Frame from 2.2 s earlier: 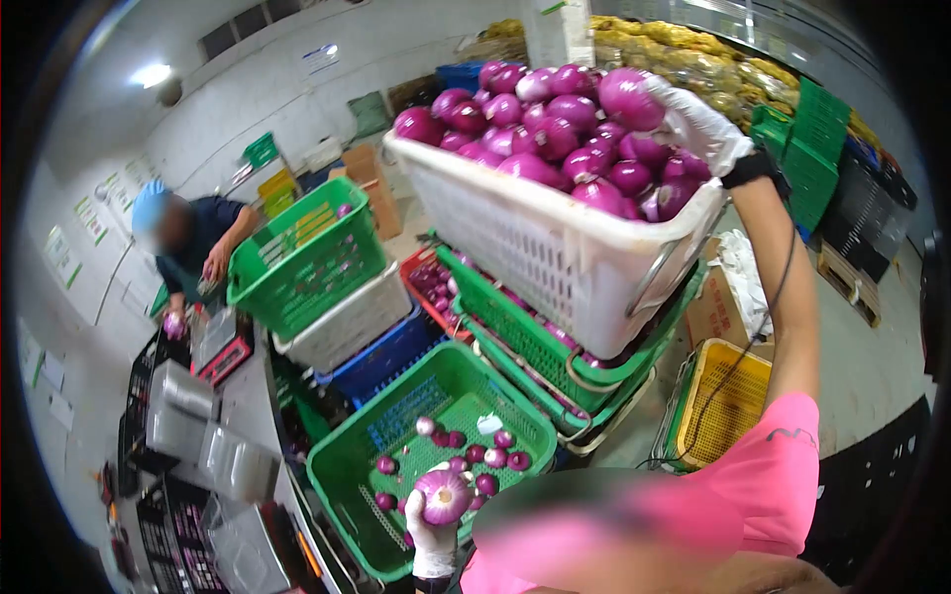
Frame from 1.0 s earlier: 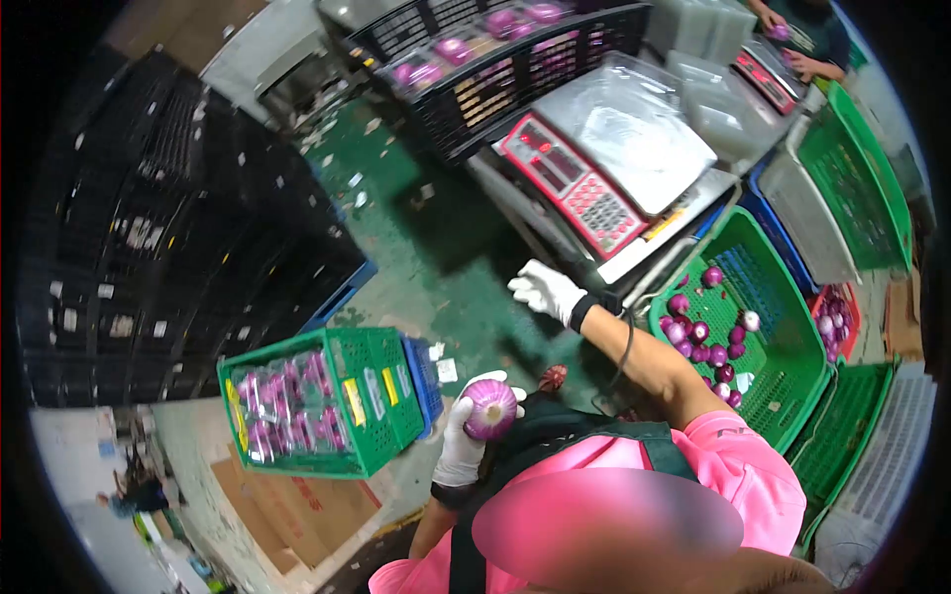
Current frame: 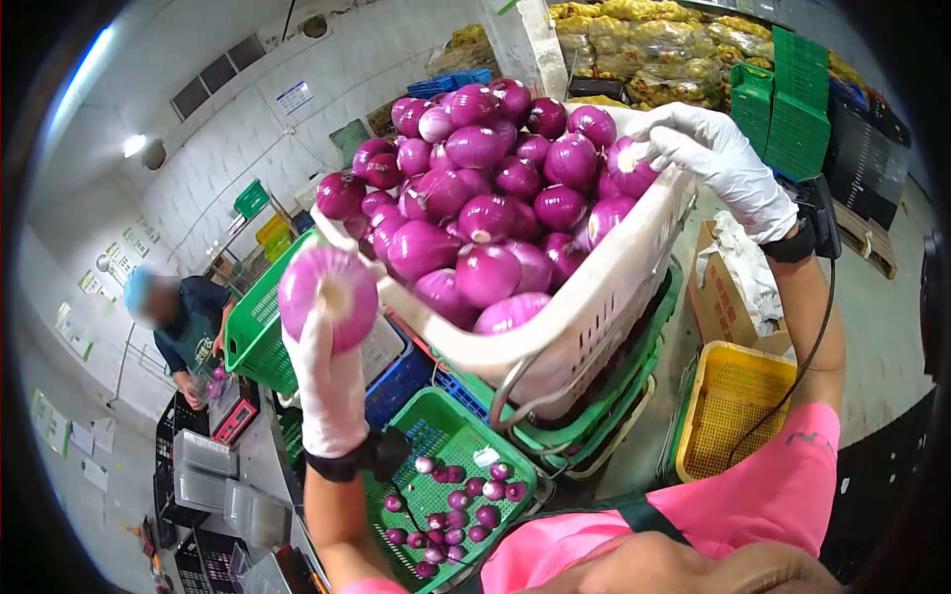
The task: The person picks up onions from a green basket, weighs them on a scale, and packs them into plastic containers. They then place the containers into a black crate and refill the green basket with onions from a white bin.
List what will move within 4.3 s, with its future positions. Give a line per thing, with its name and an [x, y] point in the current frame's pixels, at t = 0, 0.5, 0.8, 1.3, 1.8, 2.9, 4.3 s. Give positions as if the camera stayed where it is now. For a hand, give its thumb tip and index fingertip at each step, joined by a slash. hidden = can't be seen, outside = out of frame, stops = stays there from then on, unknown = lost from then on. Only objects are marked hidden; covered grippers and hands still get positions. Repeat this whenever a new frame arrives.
pale striped red onion: [328, 298] [365, 212] [367, 209] [362, 210] [367, 215] [326, 554] outside
large round red onion: [612, 221] [612, 221] [598, 237] [587, 227] [578, 241] [241, 509] outside
left hand: [315, 315]/[314, 247] [378, 214]/[353, 182] [386, 211]/[356, 180] [385, 209]/[353, 177] [388, 207]/[370, 186] [283, 572]/[296, 457] outside
right hand: [656, 137]/[638, 135] [611, 201]/[589, 170] [621, 257]/[601, 216] [582, 198]/[562, 176] [607, 260]/[574, 212] [328, 506]/[215, 421] outside/[212, 586]

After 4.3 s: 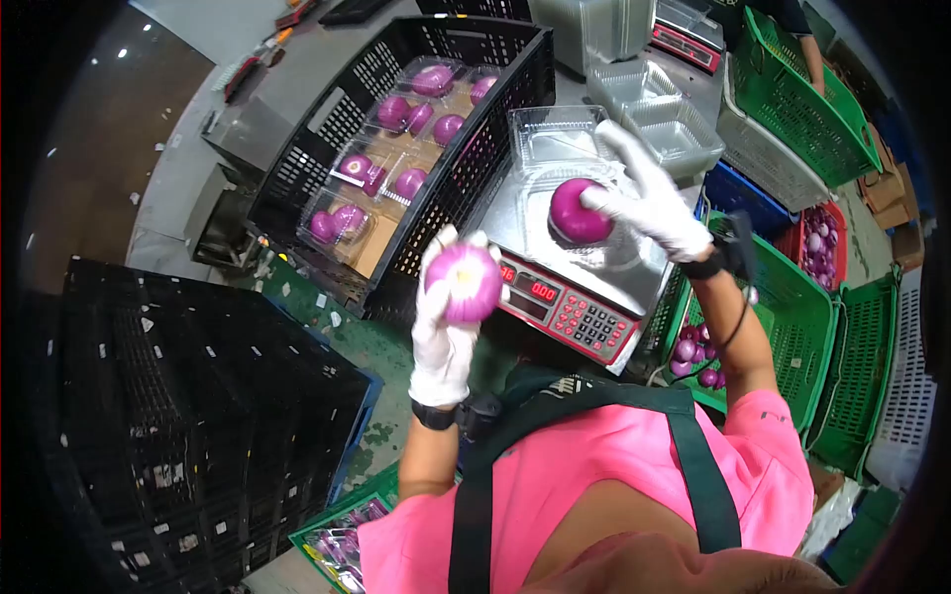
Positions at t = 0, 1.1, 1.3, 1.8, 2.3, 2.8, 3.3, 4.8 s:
pale striped red onion: [462, 284] [688, 306] [682, 316] [656, 304] [640, 297] [625, 303] [607, 304] [675, 382]
large round red onion: [581, 211] [551, 216] [551, 216] [551, 216] [551, 216] [551, 216] [542, 150] hidden
clear plastic clamshell container: [566, 181] [566, 181] [566, 181] [581, 227] [571, 222] [563, 223] [574, 151] hidden
left hand: [443, 284]/[456, 231] [399, 207]/[389, 182] [427, 190]/[434, 175] [521, 195]/[526, 177] [514, 259]/[497, 226] [505, 263]/[520, 276] [521, 159]/[566, 153] [700, 156]/[690, 153]
right hand: [598, 198]/[606, 135] [704, 271]/[687, 267] [693, 270]/[667, 277] [668, 234]/[629, 255] [639, 237]/[616, 255] [622, 258]/[613, 268] [610, 267]/[602, 255] [698, 364]/[670, 350]

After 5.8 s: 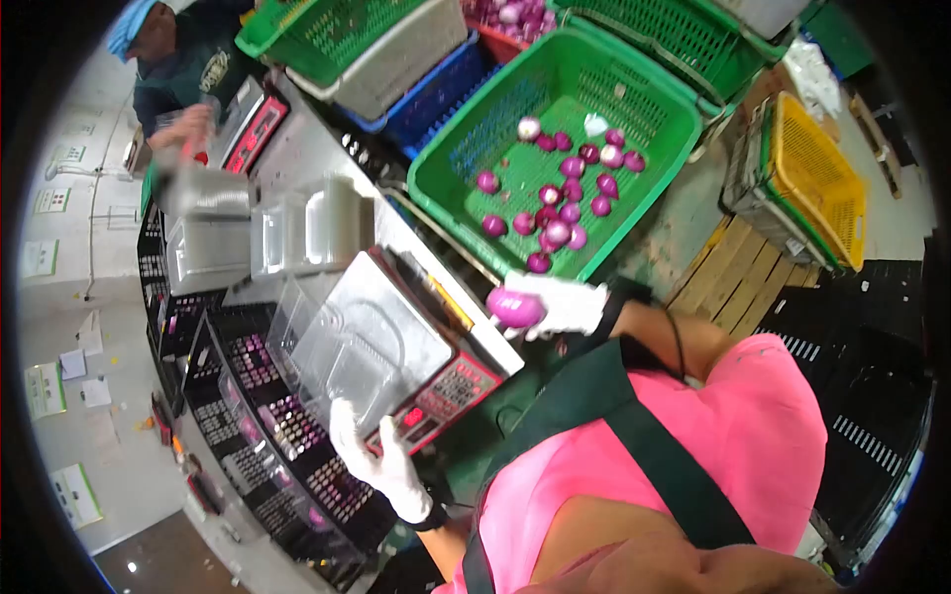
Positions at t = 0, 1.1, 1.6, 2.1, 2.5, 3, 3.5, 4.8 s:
pale striped red onion: [516, 307] [683, 75] [713, 17] [700, 14] [695, 36] [686, 101] [402, 438] [365, 431]
oval dark red onion: hidden hidden hidden hidden hidden hidden [400, 194] [351, 394]
clear plastic clamshell container: [330, 350] hidden hidden hidden hidden [340, 349] [340, 349] [367, 356]
left hand: [398, 417]/[354, 399] [650, 50]/[671, 57] outside/[700, 3] outside [660, 9]/[686, 20] [626, 74]/[679, 69] [420, 454]/[364, 404] [368, 458]/[347, 457]

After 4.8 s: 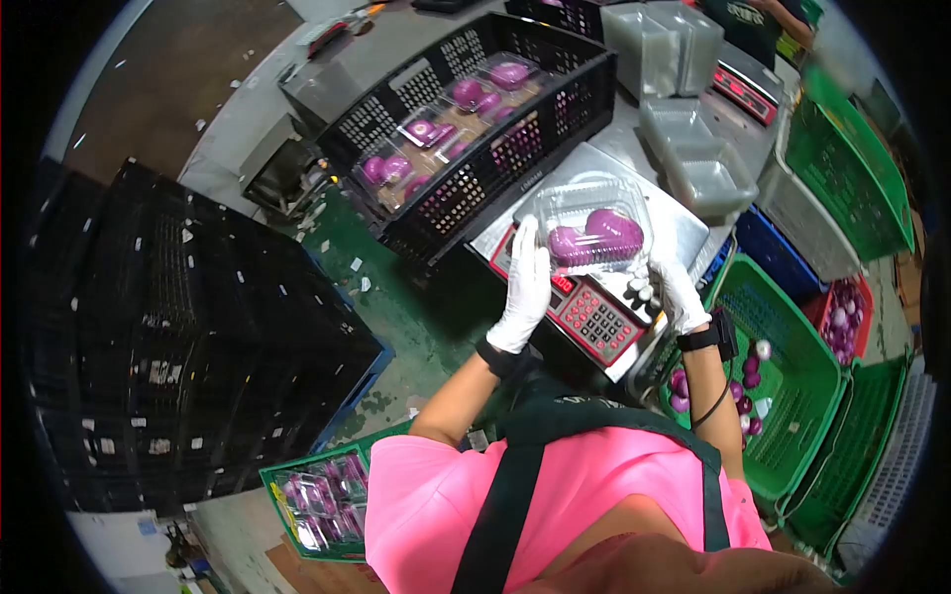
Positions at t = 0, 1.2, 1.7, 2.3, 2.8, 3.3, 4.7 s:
pale striped red onion: [569, 245] [477, 14] hidden hidden hidden hidden hidden
oval dark red onion: [614, 233] [509, 29] [519, 47] hidden hidden hidden hidden
clear plastic clamshell container: [590, 226] [514, 36] [513, 63] hidden hidden hidden hidden
clear plastic clamshell container: hidden hidden hidden [704, 160] [688, 154] [648, 139] [625, 222]
left hand: [545, 250]/[535, 223] [485, 16]/[493, 19] [526, 12]/[515, 11] [722, 182]/[729, 177] [693, 164]/[685, 160] [617, 181]/[616, 176] [722, 385]/[725, 375]
right hand: [652, 257]/[637, 271] [644, 127]/[648, 114] [723, 297]/[716, 298] [687, 431]/[683, 428] [687, 457]/[682, 456] [713, 444]/[707, 441] [705, 389]/[704, 391]

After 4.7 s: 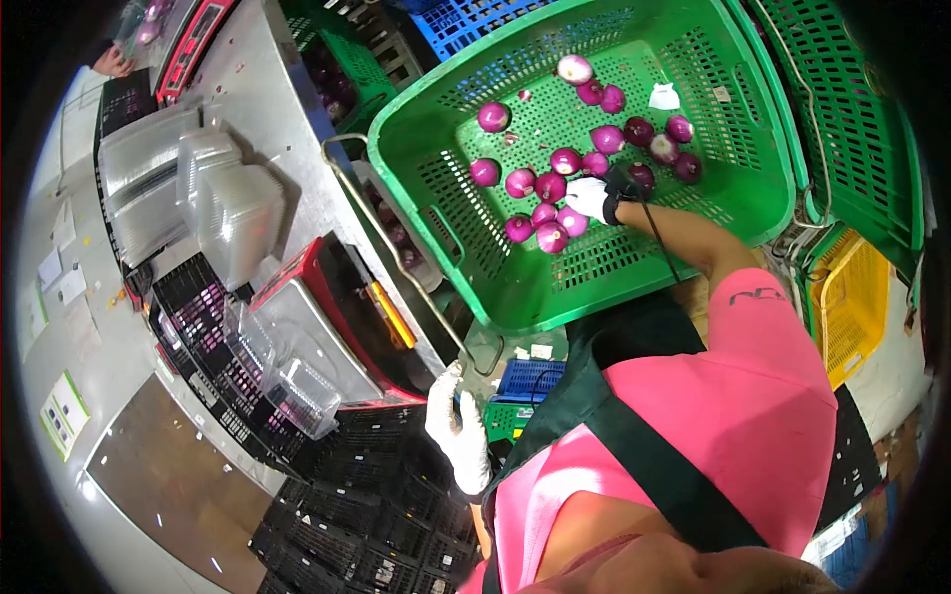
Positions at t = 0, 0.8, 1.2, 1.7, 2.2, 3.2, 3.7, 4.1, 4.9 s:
white-topped red onion: [664, 148] [665, 148] [663, 145] [733, 442] hidden hidden hidden hidden hidden
left hand: [464, 390]/[459, 370] [535, 354]/[536, 336] [558, 387]/[557, 363] [709, 420]/[703, 344] unknown
right hand: [567, 199]/[571, 197] [654, 167]/[667, 167] [664, 129]/[648, 141] [747, 451]/[746, 390] unknown

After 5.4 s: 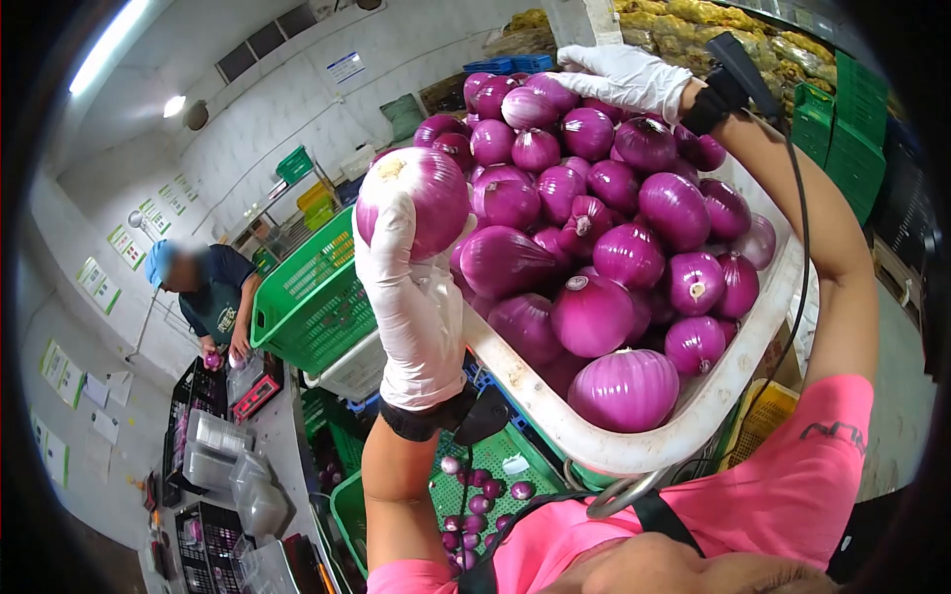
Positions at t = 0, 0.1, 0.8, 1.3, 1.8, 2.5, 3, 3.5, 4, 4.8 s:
white-topped red onion: [413, 202] [411, 204] [406, 204] [400, 207] [305, 558] outside outside outside [220, 578] [204, 533]
medium purple onion: hidden hidden hidden [531, 16] [252, 481] [250, 592] [260, 590] [260, 590] [218, 556] [210, 523]
clear plastic clamshell container: [269, 573] [269, 573] [269, 573] [269, 573] [269, 573] [269, 573] [269, 573] [284, 583] [239, 547] [221, 519]
left hand: [381, 196]/[390, 167] [376, 198]/[387, 170] [403, 197]/[378, 169] [380, 194]/[368, 169] [279, 558]/[306, 529] outside outside outside outside [201, 538]/[206, 542]
right hand: [564, 83]/[564, 66] [578, 94]/[577, 67] [558, 113]/[526, 59] outside/[520, 13] outside/[266, 492] outside/[239, 584] [288, 566]/[292, 566] [272, 579]/outside [220, 577]/[227, 583] [269, 570]/[272, 565]

